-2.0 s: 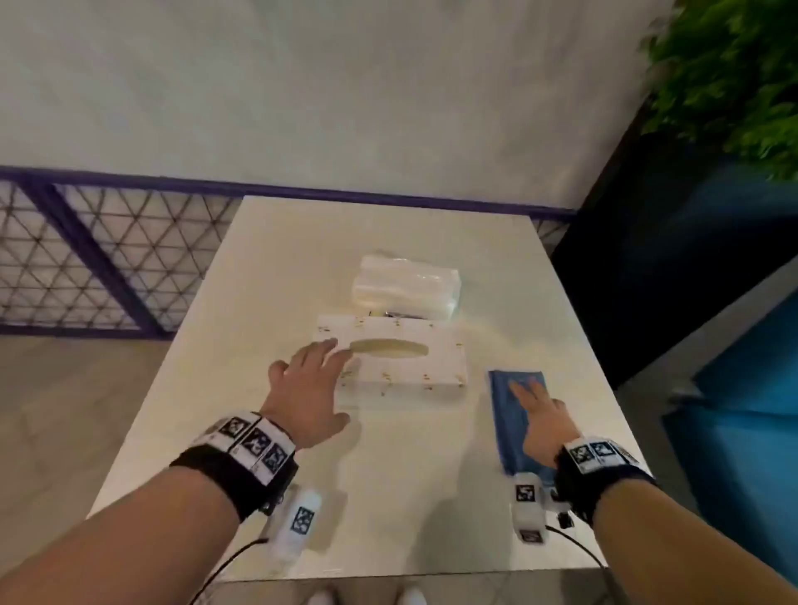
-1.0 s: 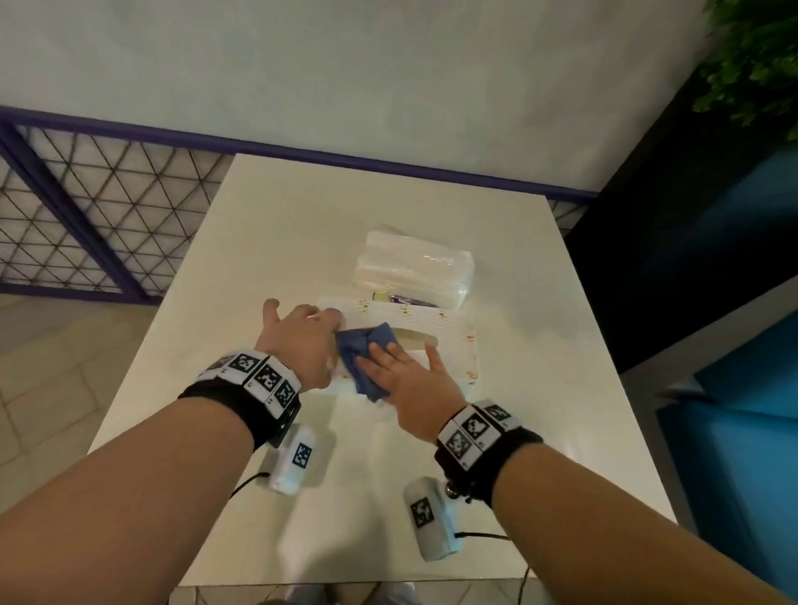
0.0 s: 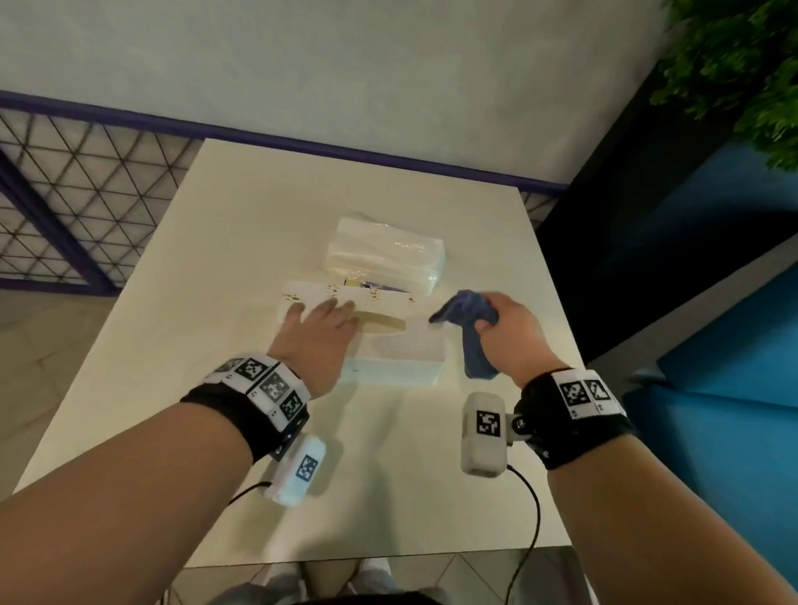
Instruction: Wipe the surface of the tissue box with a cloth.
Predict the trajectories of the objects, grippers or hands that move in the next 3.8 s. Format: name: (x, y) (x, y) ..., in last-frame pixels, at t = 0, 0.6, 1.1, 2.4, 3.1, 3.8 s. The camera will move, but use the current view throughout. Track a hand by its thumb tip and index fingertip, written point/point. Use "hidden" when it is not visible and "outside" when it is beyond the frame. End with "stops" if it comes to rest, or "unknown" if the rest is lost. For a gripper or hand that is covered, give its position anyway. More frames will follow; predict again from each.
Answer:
white slotted tissue box cover: (367, 332) (360, 329) (363, 323) (383, 362) (380, 348) (372, 362)
blue cloth: (470, 327) (419, 321) (410, 340) (456, 359) (399, 389) (405, 326)
left hand: (332, 357)/(357, 308) (347, 348)/(366, 329) (350, 349)/(365, 333) (371, 412)/(359, 341) (365, 419)/(357, 347) (363, 415)/(356, 341)
right hand: (481, 319)/(472, 300) (399, 344)/(410, 311) (391, 359)/(405, 327) (466, 336)/(461, 322) (383, 400)/(388, 357) (385, 341)/(397, 301)

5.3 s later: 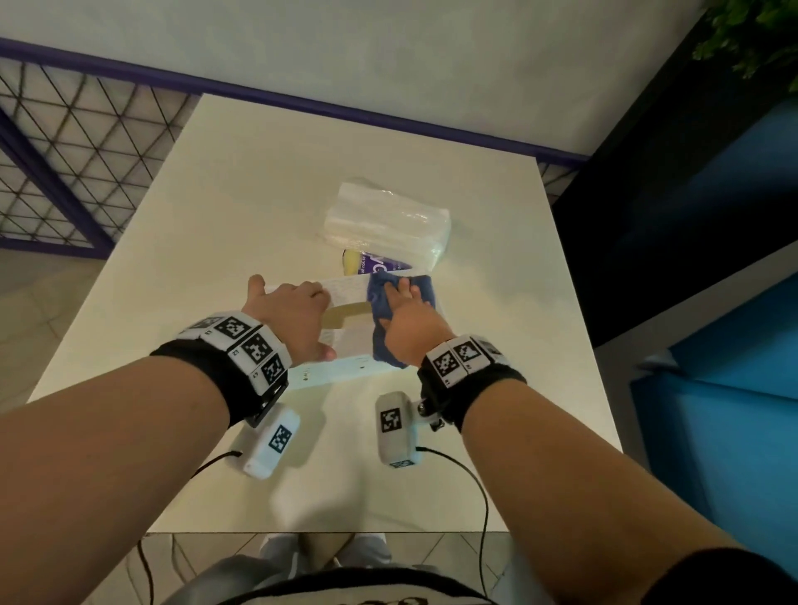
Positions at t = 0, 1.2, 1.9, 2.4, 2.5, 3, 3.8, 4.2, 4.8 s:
white slotted tissue box cover: (352, 324) (358, 327) (371, 321) (347, 326) (364, 319) (368, 322) (363, 323) stops
blue cloth: (397, 312) (374, 311) (325, 302) (388, 299) (326, 304) (307, 327) (370, 289) (402, 287) (411, 302)
left hand: (342, 347)/(329, 292) (341, 347)/(327, 292) (298, 368)/(275, 302) (300, 370)/(275, 301) (300, 369)/(272, 306) (304, 371)/(270, 309) (298, 363)/(286, 290) stops
right hand: (389, 324)/(392, 281) (372, 336)/(362, 295) (309, 315)/(322, 275) (376, 301)/(381, 282) (313, 319)/(318, 285) (305, 364)/(292, 330) (359, 321)/(352, 286) (379, 312)/(383, 280) (394, 328)/(395, 306)

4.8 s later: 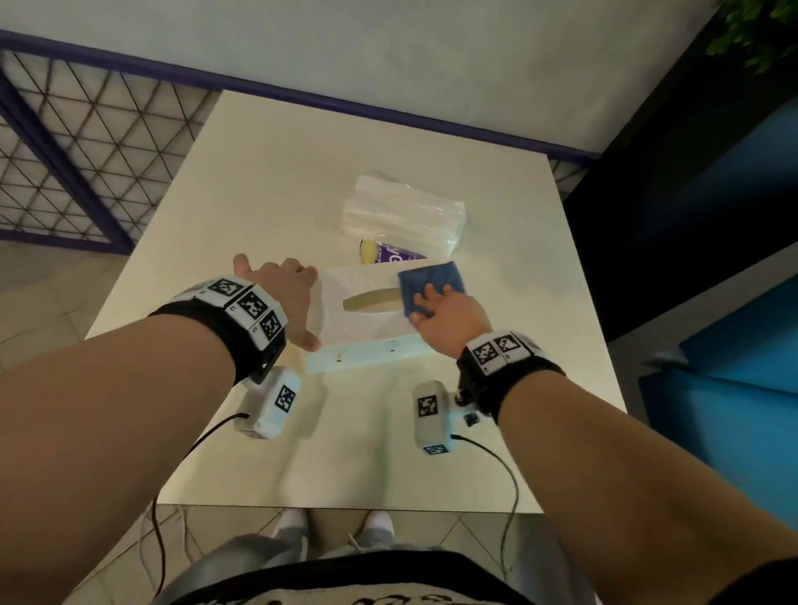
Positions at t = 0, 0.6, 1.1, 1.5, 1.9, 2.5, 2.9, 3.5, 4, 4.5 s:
white slotted tissue box cover: (380, 312) (388, 311) (392, 311) (378, 313) (396, 286) (396, 269) (401, 269) (398, 271) (382, 289) (333, 256)
blue cloth: (430, 288) (454, 291) (361, 319) (472, 319) (474, 295) (426, 252) (449, 211) (443, 229) (470, 280) (414, 290)
left hand: (321, 347)/(310, 276) (320, 347)/(309, 274) (324, 348)/(312, 273) (363, 334)/(377, 307) (377, 269)/(381, 251) (387, 255)/(394, 235) (382, 252)/(398, 225) (382, 259)/(401, 230) (359, 292)/(398, 268) (395, 326)/(417, 237)
right hand: (415, 312)/(414, 293) (454, 319)/(448, 301) (363, 298)/(356, 299) (510, 308)/(486, 299) (499, 267)/(477, 259) (397, 271)/(418, 226) (427, 221)/(438, 175) (418, 235)/(439, 189) (458, 219)/(441, 243) (423, 238)/(425, 267)

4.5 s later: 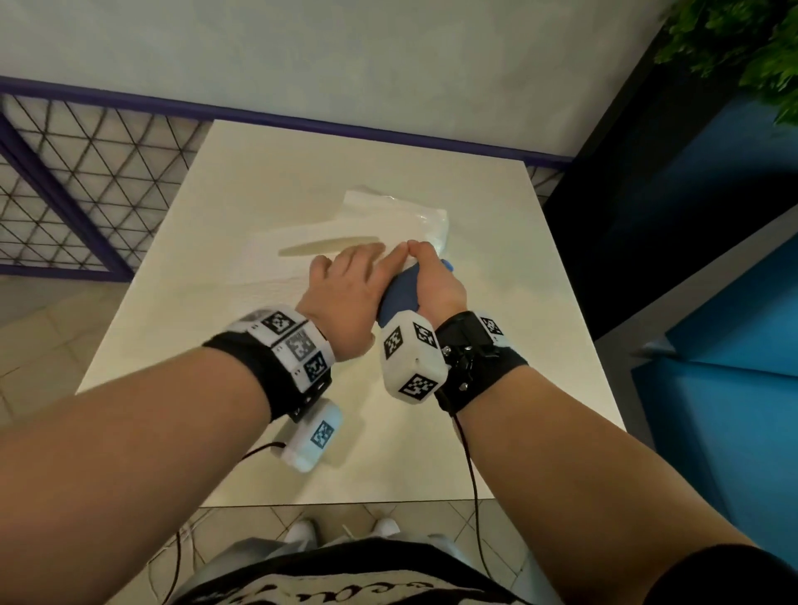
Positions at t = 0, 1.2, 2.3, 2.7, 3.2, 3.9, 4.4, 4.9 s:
white slotted tissue box cover: (324, 264) (354, 260) (377, 223) (379, 235) (396, 248) (382, 261) (385, 264) (386, 279)
blue cloth: (401, 292) (400, 244) (391, 285) (397, 244) (464, 230) (392, 249) (407, 249) (455, 281)
left hand: (385, 326)/(399, 242) (370, 276)/(353, 219) (357, 279)/(361, 229) (339, 265)/(333, 212) (353, 302)/(328, 235) (357, 301)/(339, 238) (365, 307)/(342, 240) (350, 324)/(330, 252)
right hand: (405, 243)/(410, 271) (367, 238)/(379, 190) (390, 226)/(385, 259) (405, 177)/(404, 191) (430, 209)/(449, 195) (363, 232)/(382, 208) (380, 235)/(390, 211) (463, 233)/(468, 242)

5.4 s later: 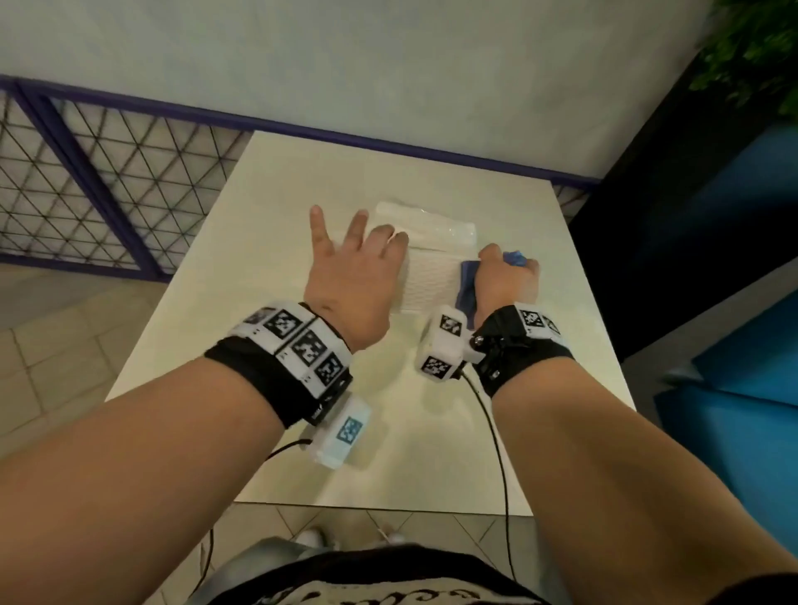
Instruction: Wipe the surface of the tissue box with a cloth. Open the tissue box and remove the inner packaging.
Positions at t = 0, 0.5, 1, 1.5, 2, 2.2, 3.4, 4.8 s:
white slotted tissue box cover: (411, 279) (369, 255) (372, 282) (371, 276) (364, 279) (363, 279) (366, 321) (372, 297)
blue cloth: (478, 282) (516, 237) (455, 264) (464, 258) (448, 263) (434, 272) (505, 384) (505, 384)
left hand: (387, 306)/(405, 226) (363, 287)/(358, 231) (374, 308)/(380, 255) (376, 306)/(383, 248) (369, 305)/(376, 247) (373, 304)/(379, 247) (387, 370)/(398, 330) (379, 332)/(385, 311)
right hand: (491, 251)/(501, 261) (565, 186)/(541, 194) (457, 219)/(451, 223) (451, 210)/(451, 220) (453, 219)/(448, 219) (439, 221)/(439, 221) (429, 350)/(408, 294) (377, 325)/(373, 278)

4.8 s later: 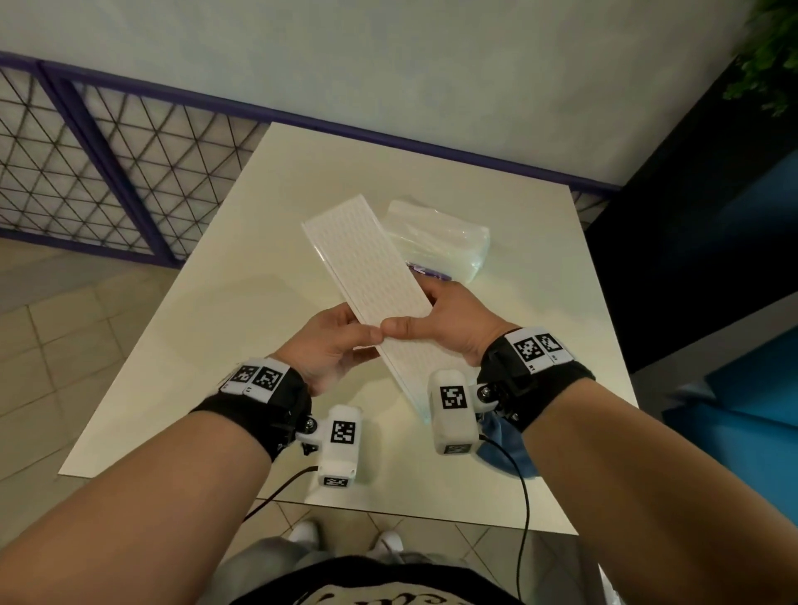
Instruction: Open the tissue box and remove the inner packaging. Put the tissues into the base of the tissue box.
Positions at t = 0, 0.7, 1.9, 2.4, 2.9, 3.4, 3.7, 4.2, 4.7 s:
white slotted tissue box cover: (380, 299) (379, 306) (559, 263) (544, 271) (532, 277) stops
plastic-wrapped tissue pack: (436, 240) (436, 240) (436, 240) (436, 240) (368, 254) (290, 270) (237, 281) (234, 356) (222, 369)
flat white tissue box base: hidden hidden (384, 321) (384, 321) (384, 321) (384, 321) (384, 321) (386, 345) (387, 338)
left hand: (385, 336)/(392, 313) (376, 352)/(399, 318) (381, 375)/(375, 386) unknown
right hand: (384, 328)/(382, 280) (390, 341)/(386, 283) (535, 284)/(561, 261) unknown

